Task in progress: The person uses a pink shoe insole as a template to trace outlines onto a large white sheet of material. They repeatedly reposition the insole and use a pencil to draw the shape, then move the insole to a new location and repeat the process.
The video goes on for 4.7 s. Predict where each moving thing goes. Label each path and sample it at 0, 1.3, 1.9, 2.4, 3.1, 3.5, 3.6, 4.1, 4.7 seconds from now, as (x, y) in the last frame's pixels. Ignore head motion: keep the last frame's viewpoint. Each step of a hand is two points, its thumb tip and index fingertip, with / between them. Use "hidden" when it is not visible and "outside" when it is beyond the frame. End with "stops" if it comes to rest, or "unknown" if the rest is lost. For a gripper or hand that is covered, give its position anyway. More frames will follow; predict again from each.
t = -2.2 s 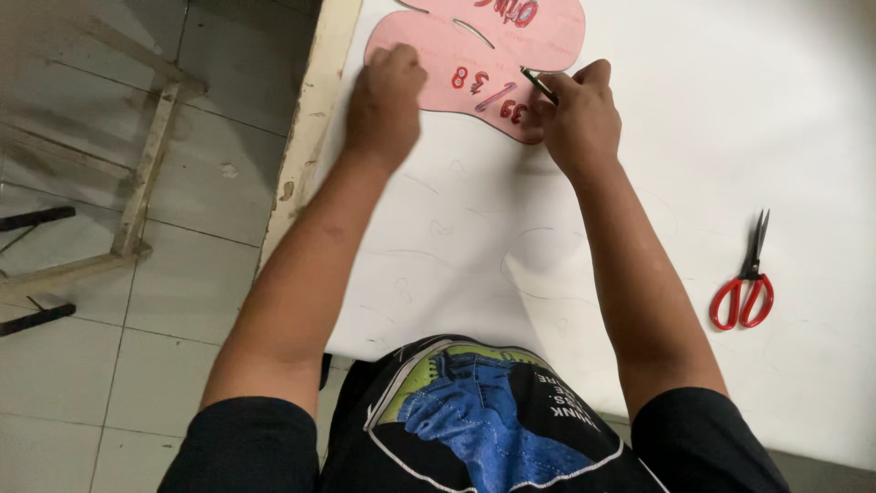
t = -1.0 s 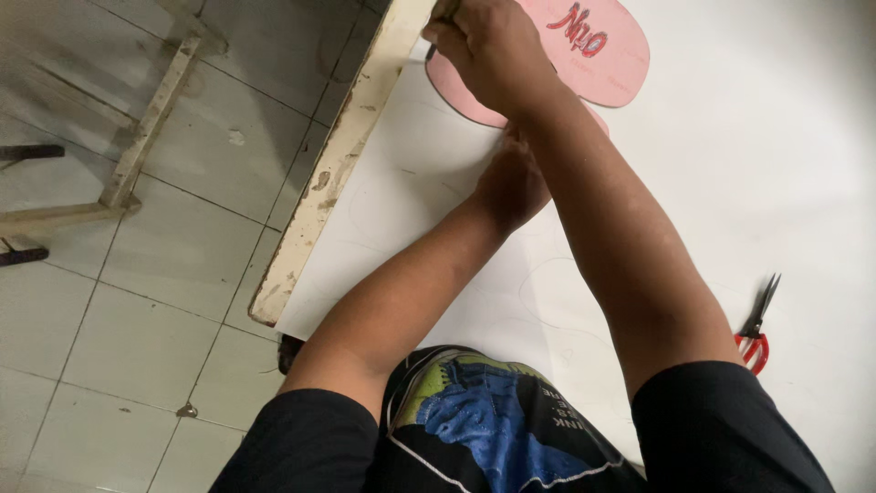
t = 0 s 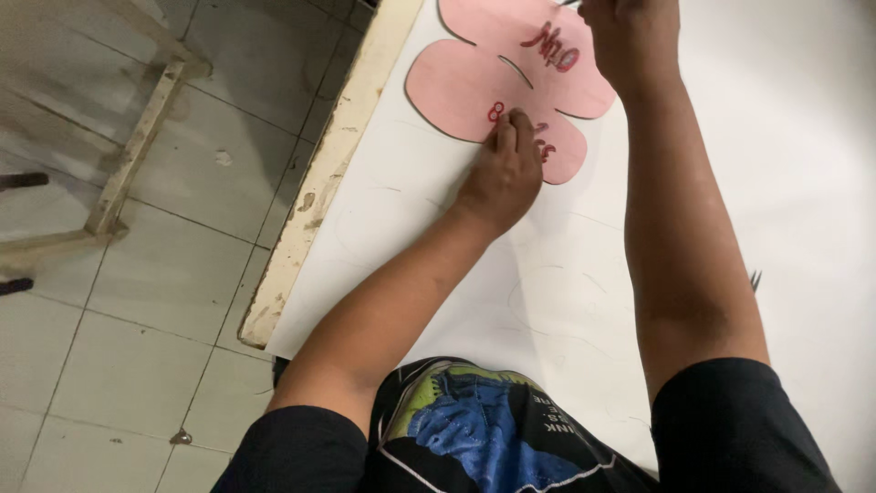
pink double insole template: (512, 74) (507, 80) (509, 75) (506, 70) (494, 72) (490, 65) stops
dark pencil: (572, 3) (511, 144) (548, 64) (540, 56) (560, 119) (575, 149) (626, 183) (541, 155) (508, 110)
left hand: (526, 153)/(515, 128) (493, 49)/(499, 95) (497, 123)/(496, 113) (483, 123)/(495, 105) (477, 112)/(480, 90) (461, 95)/(444, 56) (470, 140)/(452, 95) (488, 192)/(479, 142) (483, 193)/(456, 135)
right hand: outside/(607, 14) (491, 149)/(491, 145) (530, 60)/(526, 57) (526, 51)/(525, 53) (502, 154)/(561, 144) (553, 169)/(561, 179) (598, 196)/(601, 207) (518, 184)/(548, 153) (481, 155)/(506, 130)

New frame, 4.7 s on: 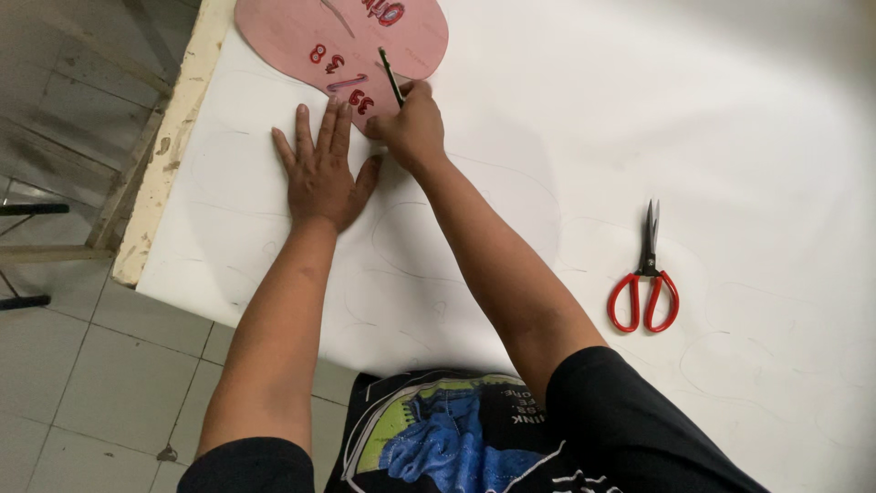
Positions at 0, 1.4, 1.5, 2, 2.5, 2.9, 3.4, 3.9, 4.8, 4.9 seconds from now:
pink double insole template: (342, 27) (519, 101) (518, 103) (517, 103) (518, 102) (517, 103) (516, 102) (515, 103) (521, 101) (526, 95)
dark pencil: (393, 78) (611, 146) (609, 148) (596, 151) (602, 149) (600, 152) (590, 146) (571, 101) (430, 89) (439, 70)
left hand: (377, 159)/(340, 104) (432, 137)/(423, 107) (431, 137)/(422, 107) (430, 138)/(420, 107) (432, 139)/(419, 114) (432, 139)/(421, 116) (429, 140)/(421, 117) (567, 208)/(547, 158) (572, 206)/(568, 162) (569, 213)/(569, 164)
right hand: (373, 124)/(400, 101) (573, 166)/(588, 164) (571, 167)/(586, 165) (568, 168)/(584, 169) (569, 169)/(586, 169) (570, 169)/(586, 169) (566, 168)/(587, 170) (540, 120)/(546, 126) (423, 114)/(435, 112) (428, 78)/(436, 79)

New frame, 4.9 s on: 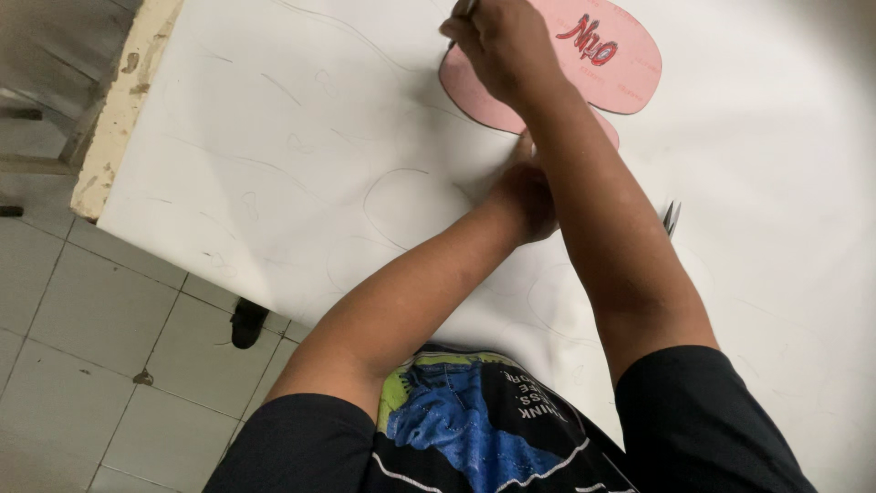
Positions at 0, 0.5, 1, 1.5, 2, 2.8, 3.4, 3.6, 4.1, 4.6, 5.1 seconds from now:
pink double insole template: (558, 63) (546, 70) (547, 70) (542, 71) (545, 72) (550, 69) (552, 71) (553, 70) (553, 68) (549, 67) (529, 81)
dark pencil: (463, 16) (547, 11) (625, 5) (658, 105) (653, 156) (579, 145) (591, 55) (589, 58) (581, 49) (614, 144) (597, 154)
left hand: (580, 202)/(590, 149) (568, 214)/(574, 149) (565, 208)/(573, 149) (552, 173)/(568, 153) (576, 139)/(560, 146) (559, 98)/(561, 108) (557, 142)/(572, 124) (555, 144)/(572, 122) (549, 143)/(574, 122) (519, 74)/(497, 30) (462, 78)/(446, 69)

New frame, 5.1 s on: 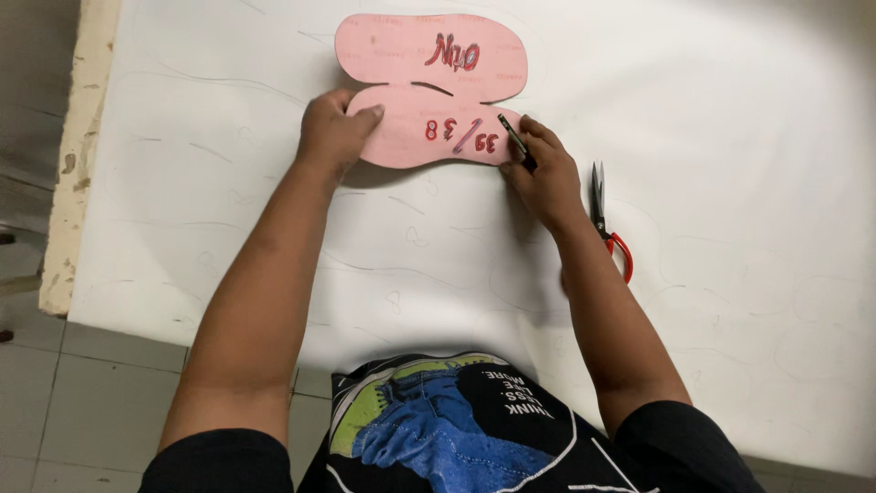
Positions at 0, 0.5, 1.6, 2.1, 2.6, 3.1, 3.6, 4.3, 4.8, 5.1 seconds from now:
pink double insole template: (434, 93) (253, 90) (326, 168) (333, 169) (332, 164) (331, 162) (332, 162) (318, 167) (340, 165) (320, 163)
dark pencil: (516, 141) (501, 113) (521, 45) (351, 53) (306, 30) outside outside hidden hidden hidden
red-handled scissors: (604, 233) (604, 233) (604, 233) (604, 233) (604, 233) (604, 233) (604, 233) (604, 233) (589, 235) (466, 255)
left hand: (372, 106)/(358, 102) (213, 135)/(181, 129) (261, 162)/(240, 182) (270, 164)/(245, 182) (270, 160)/(245, 181) (270, 157)/(245, 178) (270, 158)/(247, 176) (251, 168)/(232, 184) (272, 179)/(261, 201) (262, 231)/(287, 247)
right hand: (507, 166)/(514, 138) (480, 109)/(474, 106) (502, 38)/(498, 35) (330, 54)/(323, 46) (285, 31)/(280, 25) outside outside outside (568, 274)/(611, 254) (480, 299)/(488, 265)

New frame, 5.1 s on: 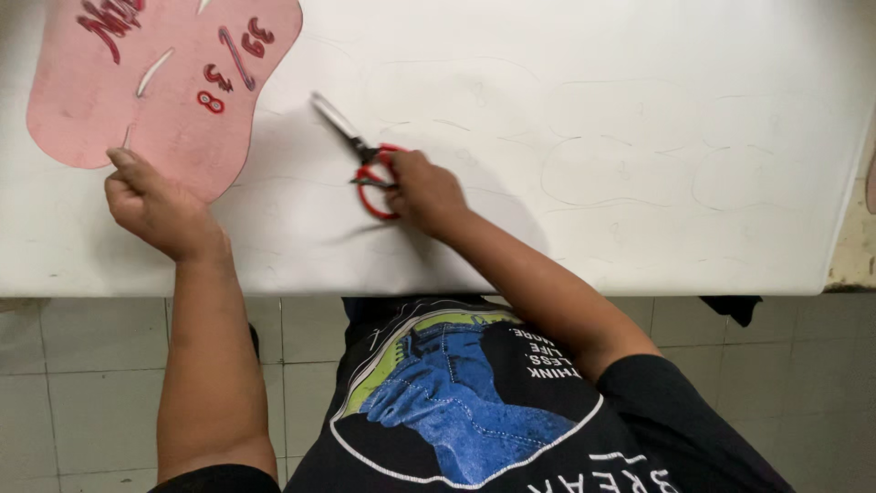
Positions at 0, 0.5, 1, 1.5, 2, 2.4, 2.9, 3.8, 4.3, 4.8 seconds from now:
pink double insole template: (159, 71) (384, 71) outside outside outside outside outside outside outside outside
dark pencil: hidden (559, 79) (591, 3) (576, 4) (574, 4) (573, 5) outside outside outside outside
red-handled scissors: (367, 156) (326, 199) stops
left hand: (116, 153)/(159, 172) (307, 84)/(304, 123) (375, 48)/(352, 9) (381, 44)/(371, 14) (381, 42)/(372, 14) (385, 42)/(373, 15) (512, 84)/(487, 33) (488, 57)/(477, 11) (496, 72)/(472, 10) (502, 81)/(479, 21)
right hand: (392, 199)/(393, 163) (534, 95)/(517, 97) (558, 36)/(556, 23) (542, 32)/(550, 24) (541, 32)/(548, 24) (542, 32)/(550, 24) outside outside outside outside

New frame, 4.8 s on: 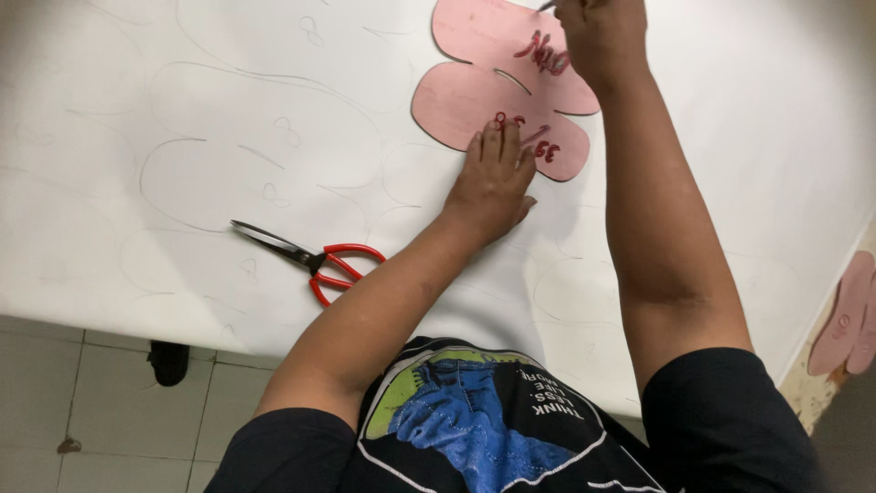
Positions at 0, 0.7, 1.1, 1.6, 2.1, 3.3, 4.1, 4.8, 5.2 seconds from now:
pink double insole template: (511, 85) (518, 97) (517, 96) (520, 94) (526, 84) (570, 150) (680, 182) stops
dark pencil: (550, 5) (602, 127) (597, 182) (559, 145) (559, 75) (623, 206) (744, 233) stops
left hand: (531, 204)/(525, 148) (530, 163)/(529, 159) (542, 113)/(514, 144) (524, 123)/(517, 132) (514, 144)/(525, 138) (506, 160)/(515, 132) (602, 213)/(605, 181) (608, 213)/(612, 184) (606, 213)/(611, 186)
right hand: outside/(569, 1) (586, 124)/(584, 123) (578, 176)/(579, 178) (536, 141)/(532, 140) (541, 69)/(538, 69) (603, 221)/(609, 222) (709, 240)/(719, 233) stops

